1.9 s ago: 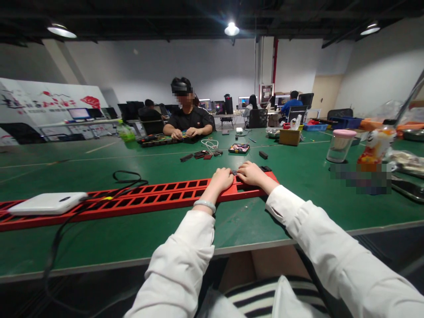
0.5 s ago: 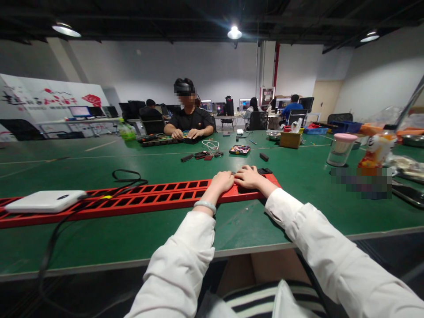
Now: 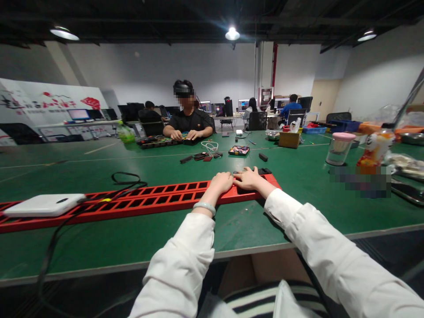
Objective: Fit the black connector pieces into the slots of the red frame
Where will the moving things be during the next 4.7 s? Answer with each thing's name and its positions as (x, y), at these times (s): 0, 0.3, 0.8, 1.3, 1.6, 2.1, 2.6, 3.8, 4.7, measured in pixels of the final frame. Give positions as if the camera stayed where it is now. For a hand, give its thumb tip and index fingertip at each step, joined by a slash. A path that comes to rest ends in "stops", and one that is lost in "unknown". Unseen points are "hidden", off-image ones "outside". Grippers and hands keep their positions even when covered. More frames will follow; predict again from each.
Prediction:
black connector piece: hidden hidden hidden hidden (244, 179) (248, 170) (242, 174) stops
left hand: (232, 176)/(231, 179) (232, 176)/(231, 180) (232, 175)/(231, 180) (233, 175)/(231, 179) (233, 176)/(231, 180) (235, 177)/(234, 178) (245, 183)/(241, 179) stops
right hand: (233, 182)/(232, 176) (233, 182)/(234, 178) (233, 180)/(232, 178) (237, 176)/(231, 172) (246, 171)/(238, 164) (245, 174)/(246, 166) (244, 177)/(245, 172) (244, 180)/(242, 176) (243, 181)/(241, 178)

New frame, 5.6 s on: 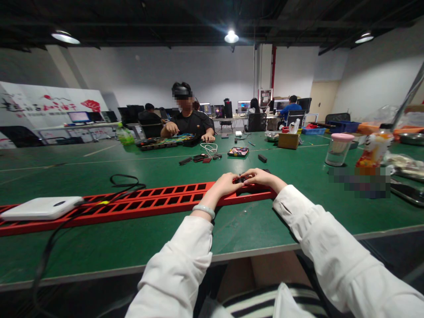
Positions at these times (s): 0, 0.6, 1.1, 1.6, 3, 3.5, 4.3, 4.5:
right hand: (245, 184)/(240, 180) (244, 185)/(238, 180) (244, 186)/(238, 181) (245, 186)/(238, 181) (243, 177)/(241, 179) (246, 173)/(245, 171) (250, 181)/(251, 180) (249, 182)/(252, 180)

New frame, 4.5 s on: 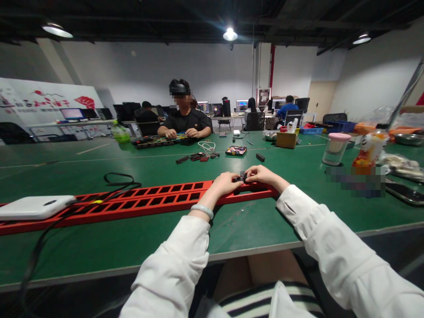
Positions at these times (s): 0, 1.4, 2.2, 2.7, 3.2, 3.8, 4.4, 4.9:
right hand: (247, 182)/(249, 179) (247, 184)/(244, 175) (247, 185)/(243, 177) (247, 184)/(243, 177) (247, 184)/(242, 178) (247, 181)/(241, 179) (243, 176)/(242, 178) (239, 174)/(238, 176)

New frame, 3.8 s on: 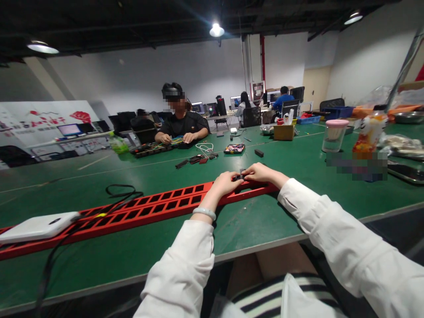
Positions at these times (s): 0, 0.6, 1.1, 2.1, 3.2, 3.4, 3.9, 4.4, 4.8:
right hand: (246, 178)/(241, 177) (242, 174)/(241, 176) (238, 172)/(238, 174) (237, 169)/(236, 168) (250, 173)/(250, 166) (251, 177)/(249, 168) (250, 180)/(248, 171) stops

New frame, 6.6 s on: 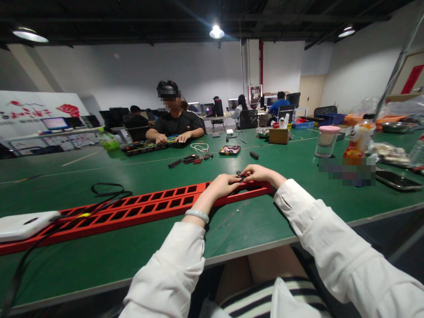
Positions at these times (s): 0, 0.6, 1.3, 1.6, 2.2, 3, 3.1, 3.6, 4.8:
right hand: (245, 182)/(241, 177) (239, 172)/(237, 170) (235, 173)/(234, 177) (236, 175)/(233, 175) (244, 167)/(245, 163) (248, 177)/(248, 171) (248, 179)/(247, 173) (247, 180)/(245, 174) (247, 181)/(244, 175)

